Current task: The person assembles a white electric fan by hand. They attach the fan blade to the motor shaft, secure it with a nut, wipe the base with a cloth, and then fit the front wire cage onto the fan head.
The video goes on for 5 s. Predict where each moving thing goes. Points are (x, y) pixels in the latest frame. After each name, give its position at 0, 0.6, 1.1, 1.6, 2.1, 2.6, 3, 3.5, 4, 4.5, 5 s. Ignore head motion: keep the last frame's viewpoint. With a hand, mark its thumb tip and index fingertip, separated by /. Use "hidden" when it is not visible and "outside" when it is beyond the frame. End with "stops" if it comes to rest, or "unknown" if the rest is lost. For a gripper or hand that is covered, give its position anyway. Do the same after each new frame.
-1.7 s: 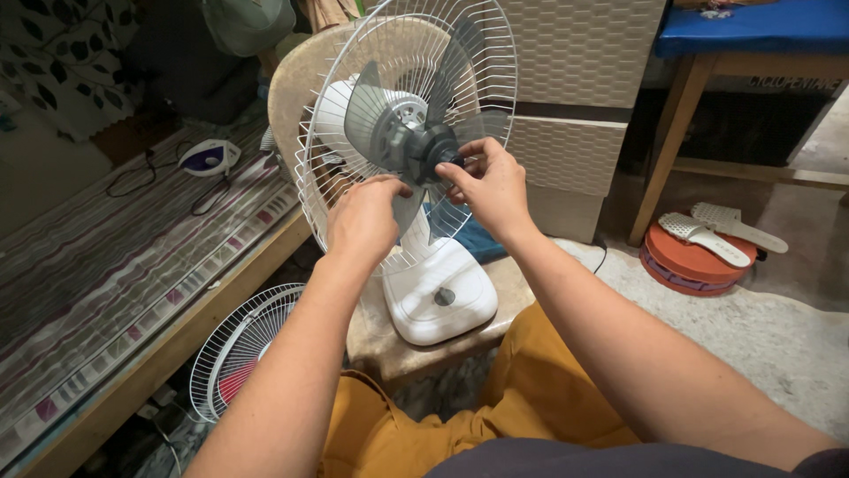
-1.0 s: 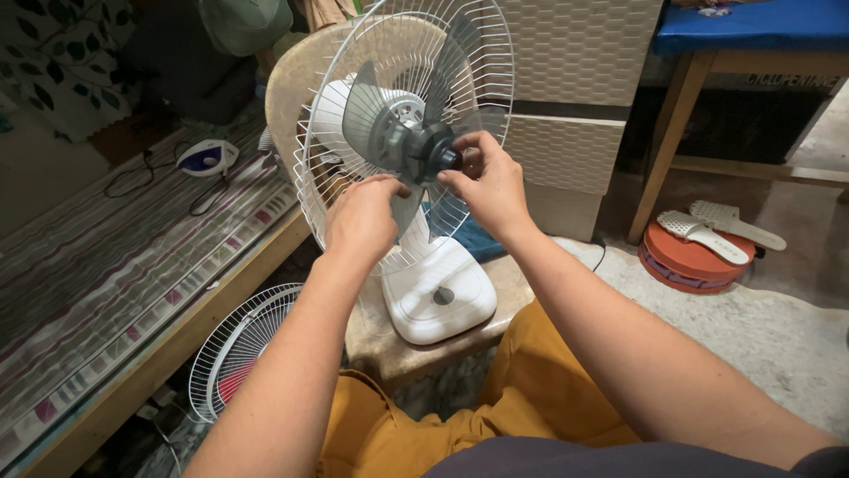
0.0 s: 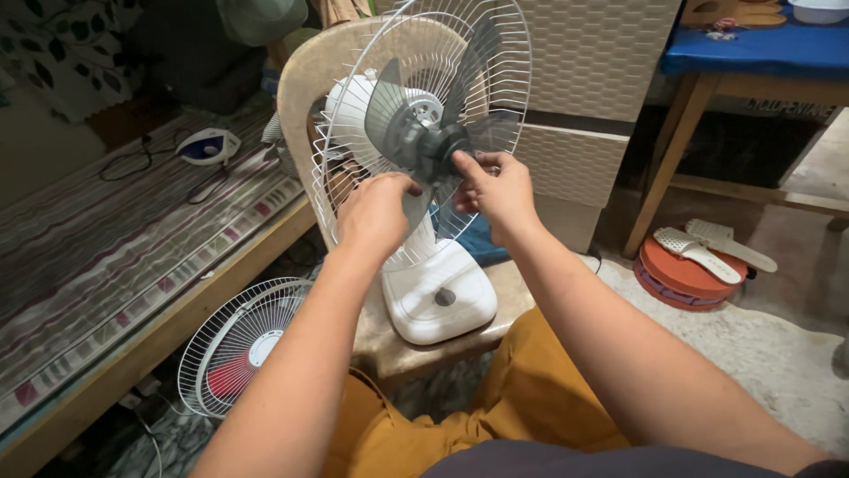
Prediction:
left hand: (391, 211)/(417, 190) (390, 210)/(416, 191) (392, 210)/(418, 190) (392, 212)/(419, 193) (392, 213)/(418, 194) (391, 211)/(418, 192) (388, 211)/(418, 182) (428, 176)/(403, 165) (420, 157)/(405, 160) (420, 151)/(396, 160) (419, 151)/(398, 160)
right hand: (458, 158)/(473, 153) (457, 164)/(478, 149) (455, 173)/(470, 144) (458, 164)/(480, 152) (458, 161)/(471, 161) (455, 163)/(472, 145) (464, 143)/(455, 178) (467, 135)/(460, 178) (447, 153)/(460, 182) (447, 147)/(460, 178) (445, 156)/(464, 172)

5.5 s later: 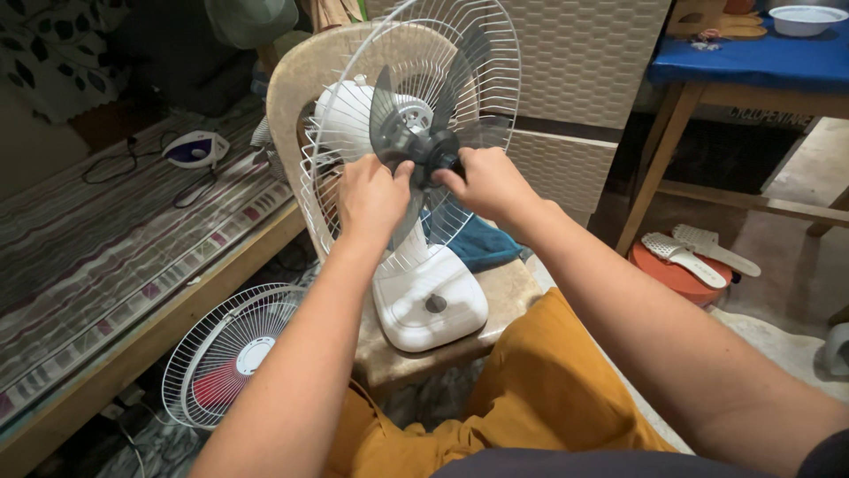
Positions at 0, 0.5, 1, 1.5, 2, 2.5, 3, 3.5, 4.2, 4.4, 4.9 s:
left hand: (410, 165)/(392, 168) (418, 162)/(389, 158) (422, 170)/(388, 159) (422, 170)/(394, 159) (422, 171)/(384, 162) (422, 169)/(386, 159) (423, 170)/(392, 161) (421, 167)/(394, 157) (426, 167)/(387, 160) (425, 168)/(395, 156) (425, 165)/(401, 153)
right hand: (434, 176)/(461, 173) (442, 151)/(450, 186) (436, 162)/(452, 192) (435, 174)/(456, 180) (435, 165)/(453, 189) (436, 159)/(455, 189) (435, 173)/(464, 192) (435, 178)/(464, 175) (442, 155)/(454, 183) (437, 161)/(460, 187) (436, 163)/(470, 180)

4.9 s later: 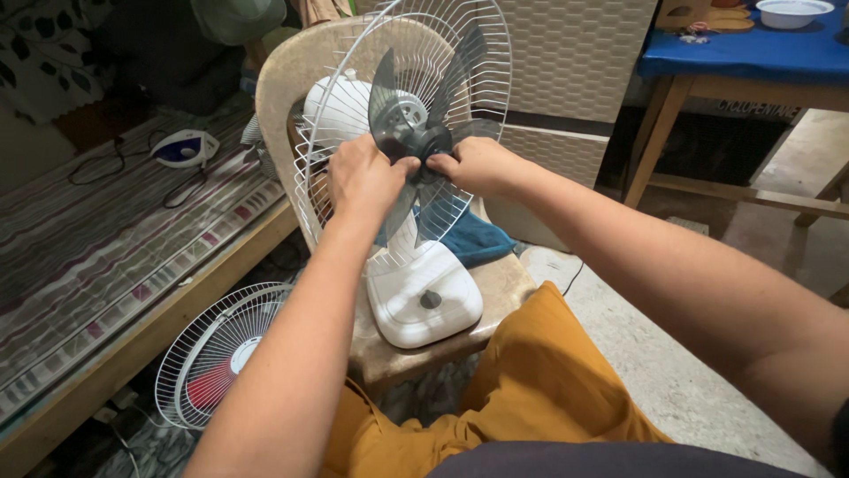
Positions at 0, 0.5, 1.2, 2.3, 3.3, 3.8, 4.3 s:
white electric fan body: (402, 235) (402, 235) (402, 235) (404, 260) (410, 249) (406, 247) (402, 247)
blue cloth: (470, 236) (470, 236) (470, 236) (490, 241) (465, 273) (455, 291) (446, 293)
left hand: (417, 163)/(393, 152) (420, 163)/(382, 155) (418, 167)/(392, 156) (410, 299)/(396, 275) (413, 285)/(397, 258) (378, 266)/(384, 264) (352, 278)/(371, 286)
right hand: (428, 161)/(462, 178) (431, 172)/(450, 167) (437, 179)/(454, 166) (520, 232)/(514, 238) (439, 324)/(434, 301) (406, 338)/(397, 317) (382, 327)/(374, 299)

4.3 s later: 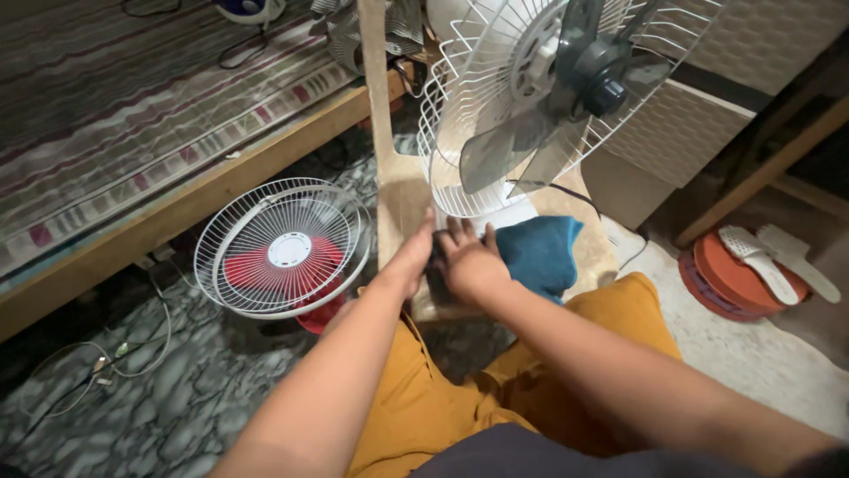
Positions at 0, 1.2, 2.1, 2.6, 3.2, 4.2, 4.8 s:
blue cloth: (531, 255) (535, 238) (535, 222) (576, 253) (575, 266) (588, 231) (588, 231)
left hand: (428, 207)/(441, 219) (472, 179)/(464, 180) (478, 177)/(468, 175) (476, 177)/(458, 170) (440, 223)/(429, 220) (391, 265)/(384, 254) (357, 314)/(351, 275)
right hand: (446, 269)/(445, 236) (500, 167)/(480, 131) (521, 148)/(501, 113) (617, 178)/(612, 139) (584, 221)/(601, 206) (514, 246)/(510, 228) (429, 276)/(422, 271)

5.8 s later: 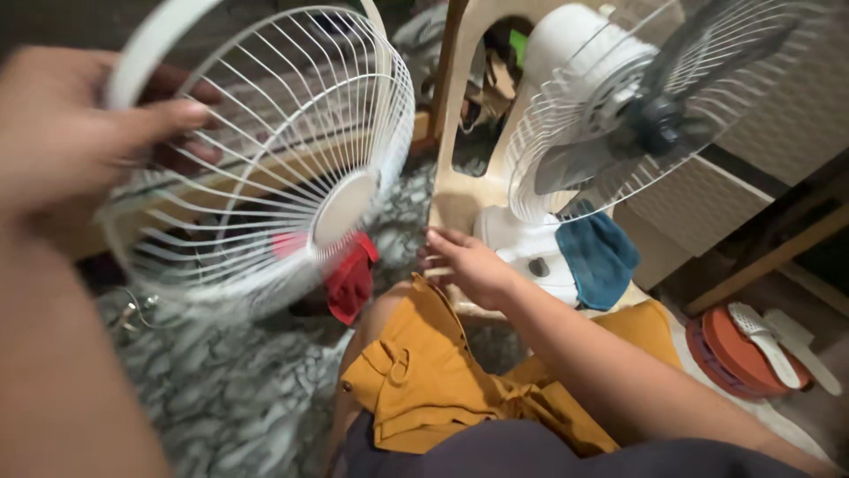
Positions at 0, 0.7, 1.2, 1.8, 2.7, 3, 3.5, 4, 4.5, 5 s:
white electric fan body: (533, 202) (533, 202) (533, 202) (533, 202) (497, 192) (514, 195) stops
white front wire cage with rim: (272, 173) (269, 229) (437, 237) (761, 186) (667, 211) (632, 214) (696, 195) (657, 132) (672, 157) (640, 188)
left hand: (198, 113)/(204, 99) (99, 35)/(109, 25) (251, 15)/(269, 16) (426, 193)/(409, 188) (441, 250)/(431, 254) (403, 193)/(395, 199) (573, 17)/(554, 19) (520, 3)/(505, 14) (490, 22)/(482, 28) (492, 54)/(481, 64)
right hand: (434, 235)/(420, 234) (553, 235)/(463, 229) (588, 210)/(547, 212) (784, 196)/(777, 211) (763, 202)/(753, 218) (743, 190)/(737, 204) (785, 161)/(772, 169) (803, 94)/(750, 98) (822, 120)/(750, 115) (766, 133)/(727, 140)

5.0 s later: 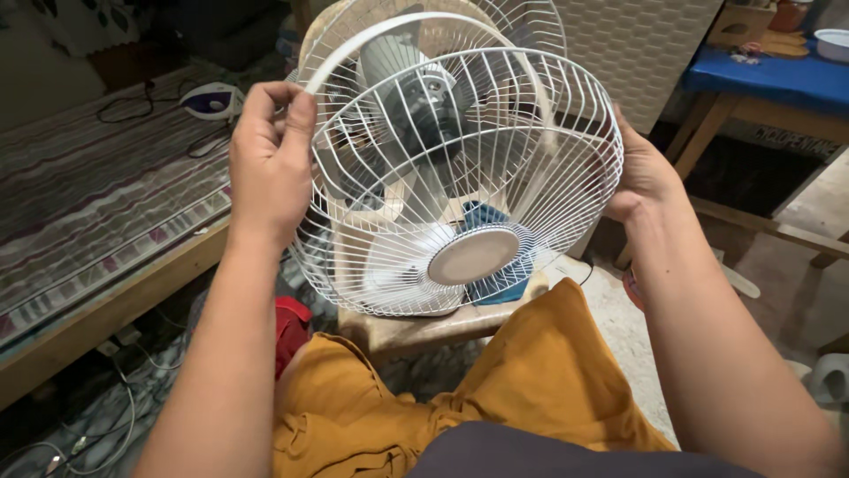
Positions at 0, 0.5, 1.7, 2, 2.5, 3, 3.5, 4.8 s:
blue cloth: (495, 252) (495, 252) (471, 188) (474, 186) (472, 194) stops
white front wire cage with rim: (458, 186) (435, 174) (393, 215) (409, 221) (427, 204) (514, 147) (487, 133) (444, 131)
left hand: (307, 91)/(311, 100) (265, 66)/(265, 74) (187, 147)/(201, 150) (160, 151)/(182, 159) (213, 153)/(222, 154) (345, 59)/(341, 58) (311, 24)/(309, 45) (283, 82)/(297, 80)
right hand: (612, 103)/(584, 116) (522, 210)/(523, 213) (465, 222)/(461, 216) (462, 235)/(459, 232) (543, 206)/(537, 207) (634, 191)/(607, 200) (609, 172)/(550, 156) (571, 150)/(522, 146)

